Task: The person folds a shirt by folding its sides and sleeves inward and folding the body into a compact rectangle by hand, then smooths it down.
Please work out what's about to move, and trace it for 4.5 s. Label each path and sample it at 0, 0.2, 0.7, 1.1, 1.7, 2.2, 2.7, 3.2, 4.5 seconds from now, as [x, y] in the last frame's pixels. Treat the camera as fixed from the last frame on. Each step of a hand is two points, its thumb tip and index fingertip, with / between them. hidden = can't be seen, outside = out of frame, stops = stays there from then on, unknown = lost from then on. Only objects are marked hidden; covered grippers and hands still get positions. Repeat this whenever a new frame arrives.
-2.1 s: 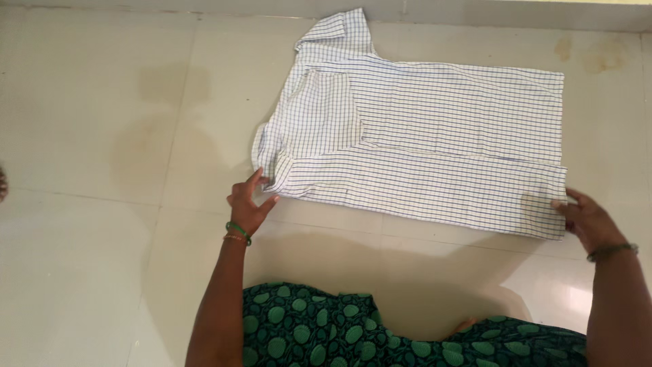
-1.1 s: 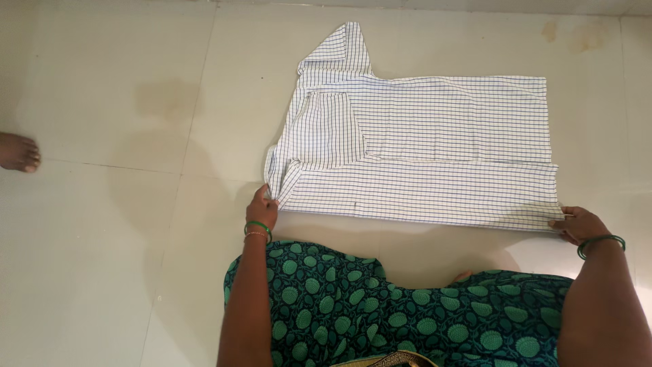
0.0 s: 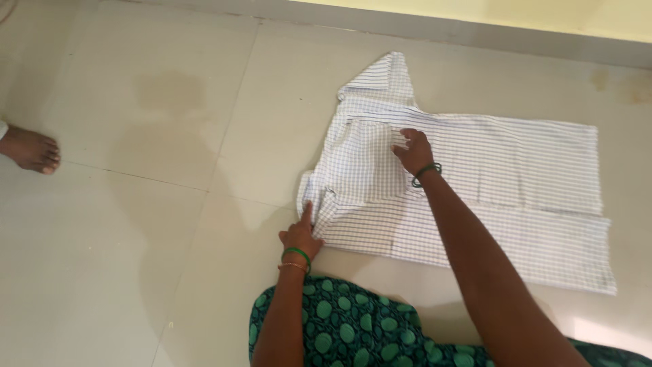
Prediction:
left hand: [322, 244]/[308, 202] [322, 240]/[310, 200] [319, 227]/[306, 203] [318, 210]/[318, 197] [364, 227]/[361, 200] [370, 229]/[357, 199] [372, 230]/[358, 199] [372, 228]/[358, 196] [410, 232]/[407, 206]
right hand: [393, 148]/[402, 135] [383, 137]/[397, 123] [407, 130]/[412, 127] [400, 159]/[405, 144] [389, 239]/[399, 206] [459, 237]/[471, 207] [523, 234]/[544, 209] [545, 221]/[583, 208] [487, 232]/[514, 211]

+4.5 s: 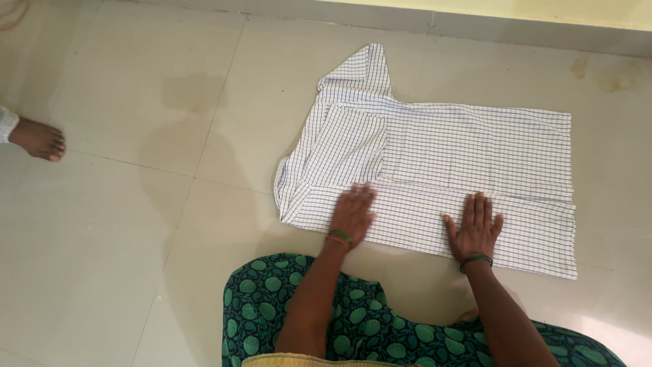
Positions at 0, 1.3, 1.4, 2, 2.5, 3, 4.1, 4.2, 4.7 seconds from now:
left hand: [374, 215]/[373, 191] [342, 209]/[337, 185] [341, 209]/[336, 185] [341, 208]/[336, 184] stops
right hand: [446, 215]/[473, 195] [446, 216]/[472, 197] [446, 212]/[471, 193] [406, 216]/[420, 189] [468, 212]/[486, 189] [514, 206]/[538, 188] [511, 208]/[541, 194] [533, 209]/[571, 205] [430, 205]/[453, 184]

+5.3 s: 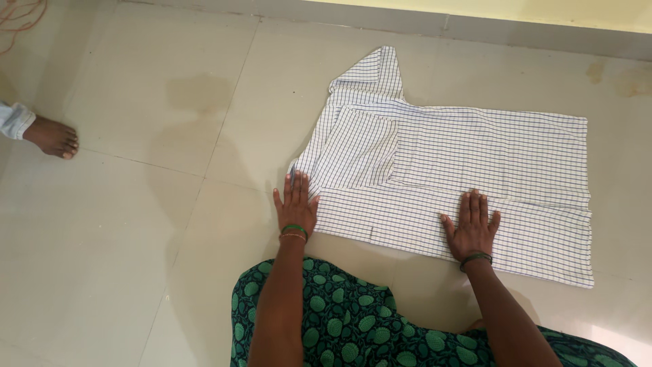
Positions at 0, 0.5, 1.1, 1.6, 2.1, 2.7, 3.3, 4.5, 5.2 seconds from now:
white checked shirt: [440, 183] [440, 183] [440, 183] [440, 183] [440, 190] [444, 203] [449, 186] [434, 191] [432, 193]
left hand: [318, 198]/[307, 175] [365, 222]/[363, 197] [331, 214]/[321, 188] [334, 253]/[335, 220] [327, 260]/[334, 231] [334, 257]/[332, 237] [325, 184]/[344, 188] [339, 190]/[341, 197] [342, 198]/[323, 184]
right hand: [444, 216]/[468, 194] [444, 218]/[469, 196] [444, 218]/[470, 196] [489, 246]/[504, 220] [510, 288]/[518, 260] [521, 289]/[526, 271] [414, 146]/[421, 137] [411, 212]/[413, 208] [403, 212]/[407, 211]

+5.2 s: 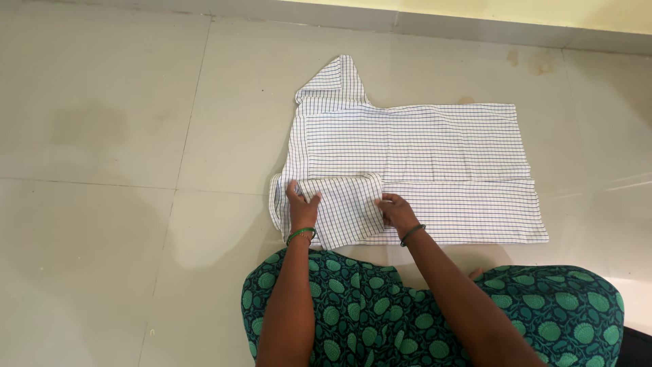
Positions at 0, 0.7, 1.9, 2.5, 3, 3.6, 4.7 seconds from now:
white checked shirt: [405, 176] [402, 170] [406, 169] [420, 169] [420, 169] [420, 169] [403, 172]
left hand: [316, 196]/[294, 185] [307, 196]/[306, 175] [330, 205]/[317, 171] [344, 234]/[324, 183] [345, 215]/[340, 191] [350, 219]/[343, 193] [342, 219]/[321, 178]
right hand: [376, 201]/[379, 200] [368, 178]/[372, 181] [378, 191]/[385, 176] [450, 207]/[460, 184] [388, 211]/[393, 182] [473, 187]/[495, 171] [363, 175]/[367, 177]

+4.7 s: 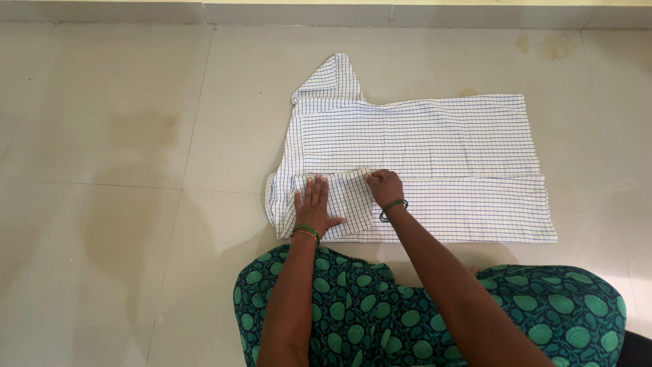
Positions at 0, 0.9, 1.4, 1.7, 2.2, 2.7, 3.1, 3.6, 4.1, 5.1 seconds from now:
white checked shirt: [407, 173] [412, 179] [412, 179] [412, 179] [413, 183] [412, 187] [423, 188] [423, 188] [423, 188] [422, 177]
left hand: [347, 221]/[326, 180] [341, 238]/[315, 185] [343, 244]/[318, 187] [332, 257]/[323, 209] [318, 242]/[323, 234] [319, 245]/[323, 241] [341, 179]/[346, 174] [342, 159]/[333, 136] [348, 167]/[339, 145] [323, 110]/[305, 93]
right hand: [369, 176]/[374, 178] [341, 206]/[350, 177] [384, 225]/[390, 190] [502, 247]/[499, 212] [521, 254]/[515, 241] [517, 256]/[514, 250] [439, 181]/[437, 176] [450, 149]/[464, 124] [472, 158]/[484, 136] [520, 119]/[514, 107]

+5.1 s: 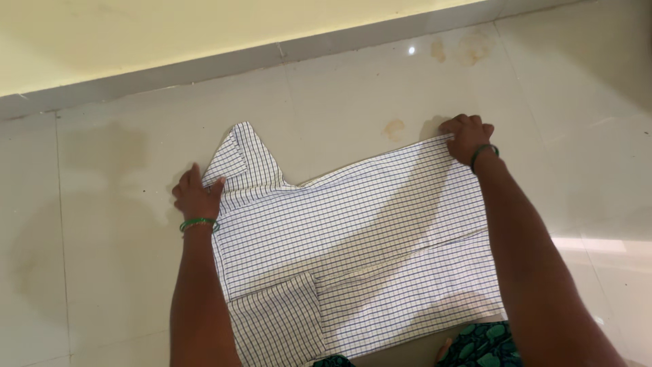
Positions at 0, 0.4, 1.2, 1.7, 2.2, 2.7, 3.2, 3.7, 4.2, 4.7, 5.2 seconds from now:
white checked shirt: [357, 260] [360, 260] [371, 301] [382, 286] [357, 292] [357, 295] [358, 293] [363, 294] [368, 298] stops
left hand: [224, 182]/[194, 166] [229, 170]/[222, 166] outside/[222, 353] [209, 318]/[203, 310] [202, 267]/[182, 276] [199, 271]/[198, 279] [199, 268]/[198, 272] [186, 270]/[176, 264] [295, 290]/[287, 264] [249, 291]/[216, 271] [236, 290]/[210, 271]
right hand: [452, 143]/[442, 128] [453, 147]/[446, 143] [502, 233]/[492, 231] [495, 233]/[493, 223] [504, 197]/[504, 197] [483, 193]/[488, 202] [487, 194]/[490, 201] [493, 192]/[500, 192] [301, 294]/[300, 259] [416, 237]/[432, 205] [459, 225]/[483, 198]

